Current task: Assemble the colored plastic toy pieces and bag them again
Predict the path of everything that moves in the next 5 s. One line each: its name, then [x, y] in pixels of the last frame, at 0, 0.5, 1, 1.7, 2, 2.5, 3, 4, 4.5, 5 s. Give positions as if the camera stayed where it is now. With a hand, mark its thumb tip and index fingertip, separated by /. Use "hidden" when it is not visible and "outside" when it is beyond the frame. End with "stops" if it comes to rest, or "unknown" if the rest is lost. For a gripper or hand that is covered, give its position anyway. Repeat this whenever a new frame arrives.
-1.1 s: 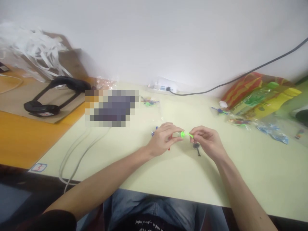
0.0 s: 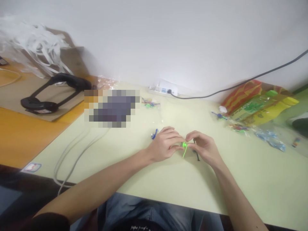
green plastic toy stick: [185, 150] [188, 149] [179, 143] [178, 154] stops
green round toy piece: [185, 145] [186, 146] [178, 141] [176, 144] hidden hidden hidden hidden hidden hidden
black plastic toy stick: [197, 151] [197, 151] [197, 151] [197, 151] [197, 151] [197, 151] [197, 151] [199, 152] [200, 157] [198, 156]
black round toy piece: [196, 150] [196, 150] [196, 150] [196, 150] [196, 150] [196, 150] [196, 150] [196, 150] [190, 152] [187, 152]
left hand: [185, 149]/[187, 144] [186, 147]/[189, 144] [175, 143]/[180, 141] [182, 146]/[184, 143] [181, 144]/[184, 142] [181, 144]/[184, 143] [181, 144]/[184, 144] [184, 148]/[188, 145] [188, 158]/[194, 150] [189, 155]/[190, 150]
right hand: [188, 145]/[188, 142] [188, 144]/[189, 139] [201, 134]/[201, 136] [194, 144]/[197, 143] [194, 144]/[197, 142] [195, 145]/[198, 145] [195, 145]/[198, 146] [197, 152]/[197, 149] [191, 152]/[193, 152] [187, 152]/[189, 150]

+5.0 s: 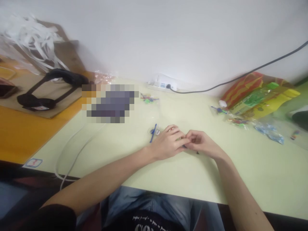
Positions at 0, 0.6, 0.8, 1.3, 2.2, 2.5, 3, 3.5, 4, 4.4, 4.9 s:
black plastic toy stick: [196, 149] [196, 147] [196, 147] [197, 143] [195, 141] [196, 141] [194, 141] [195, 140] [197, 130] [198, 127] [188, 137]
black round toy piece: [185, 146] [183, 138] stops
left hand: [187, 148]/[188, 144] [183, 140]/[188, 138] [184, 141]/[187, 139] [185, 142]/[184, 138] [184, 142]/[185, 138] stops
right hand: [185, 145]/[188, 144] [188, 134]/[191, 139] [188, 135]/[191, 139] [195, 143]/[199, 141] [196, 140]/[197, 140] [196, 140]/[197, 139] [195, 141]/[195, 141] [197, 139]/[197, 139] [200, 133]/[199, 134] [201, 131]/[201, 131] [187, 140]/[188, 140]

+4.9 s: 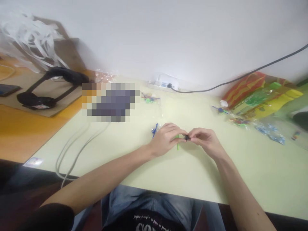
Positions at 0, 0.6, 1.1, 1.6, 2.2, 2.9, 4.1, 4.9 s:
black plastic toy stick: [190, 137] [189, 142] [190, 145] [189, 145] [188, 136] [187, 140] [189, 140] [184, 119]
black round toy piece: [187, 137] [187, 138] [187, 140] [187, 139] [186, 134] [185, 138] [191, 141] [185, 119]
left hand: [188, 141]/[189, 137] [188, 143]/[189, 137] [187, 144]/[190, 140] [188, 144]/[189, 139] [188, 139]/[187, 134] [153, 109]/[155, 108] [157, 114]/[159, 114] [162, 116]/[165, 112]
right hand: [189, 140]/[190, 140] [191, 140]/[191, 140] [191, 142]/[192, 141] [191, 142]/[193, 143] [191, 136]/[192, 124] [184, 138]/[183, 131] [200, 148]/[199, 151] [193, 124]/[192, 124]

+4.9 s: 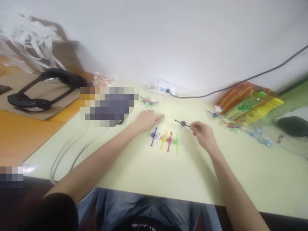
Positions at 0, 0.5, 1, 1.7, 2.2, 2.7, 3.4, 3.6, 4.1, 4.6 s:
black plastic toy stick: [182, 123] [168, 122] [170, 121] [170, 120] [165, 119] [160, 121] [156, 121] [154, 122] [153, 123] [152, 120]
black round toy piece: [183, 123] [170, 122] [170, 121] [171, 121] [164, 119] [159, 120] [153, 122] [151, 122] stops
left hand: [161, 120]/[164, 116] [162, 120]/[158, 113] [160, 118]/[159, 119] [162, 116]/[161, 117] [161, 114]/[161, 116] [161, 115]/[161, 116] [160, 122]/[162, 113] [158, 127]/[159, 113] [160, 126]/[159, 113] [158, 130]/[158, 111]
right hand: [191, 128]/[190, 129] [176, 124]/[175, 124] [178, 123]/[176, 124] [178, 122]/[178, 122] [172, 119]/[170, 121] [160, 122]/[161, 120] [162, 122]/[161, 121] [161, 122]/[162, 120] [160, 121]/[159, 120] [177, 152]/[183, 153]

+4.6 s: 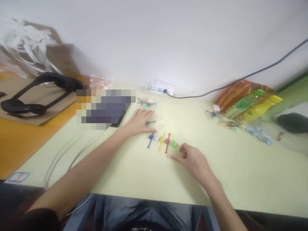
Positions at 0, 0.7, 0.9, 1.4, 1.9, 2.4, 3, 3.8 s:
green plastic toy stick: [175, 146] [171, 124] [159, 122] [150, 125] [147, 125] stops
green round toy piece: [174, 144] [169, 123] [158, 122] [148, 126] [146, 124] stops
red plastic toy piece: [167, 142] [167, 142] [167, 142] [167, 142] [167, 142] [172, 125] [153, 121] [148, 121]
right hand: [176, 154]/[182, 155] [181, 123]/[177, 126] [167, 121]/[164, 124] [158, 124]/[153, 126] [173, 151]/[176, 157] [182, 127]/[181, 129] [151, 121]/[149, 122] [169, 147]/[171, 150]

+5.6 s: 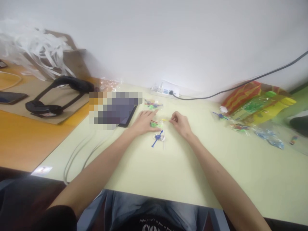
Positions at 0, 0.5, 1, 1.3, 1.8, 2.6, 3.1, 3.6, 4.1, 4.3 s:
white plastic toy piece: [163, 139] [163, 139] [163, 139] [163, 139] [163, 139] [166, 135] [171, 139] [177, 137] [160, 118] [158, 121]
right hand: [171, 121]/[172, 120] [159, 122]/[156, 120] [170, 144]/[175, 143] [170, 151]/[175, 150] [169, 148]/[173, 149] [175, 145]/[174, 147] [182, 146]/[180, 148] [187, 143]/[185, 142] [166, 122]/[164, 119] [161, 122]/[160, 120]

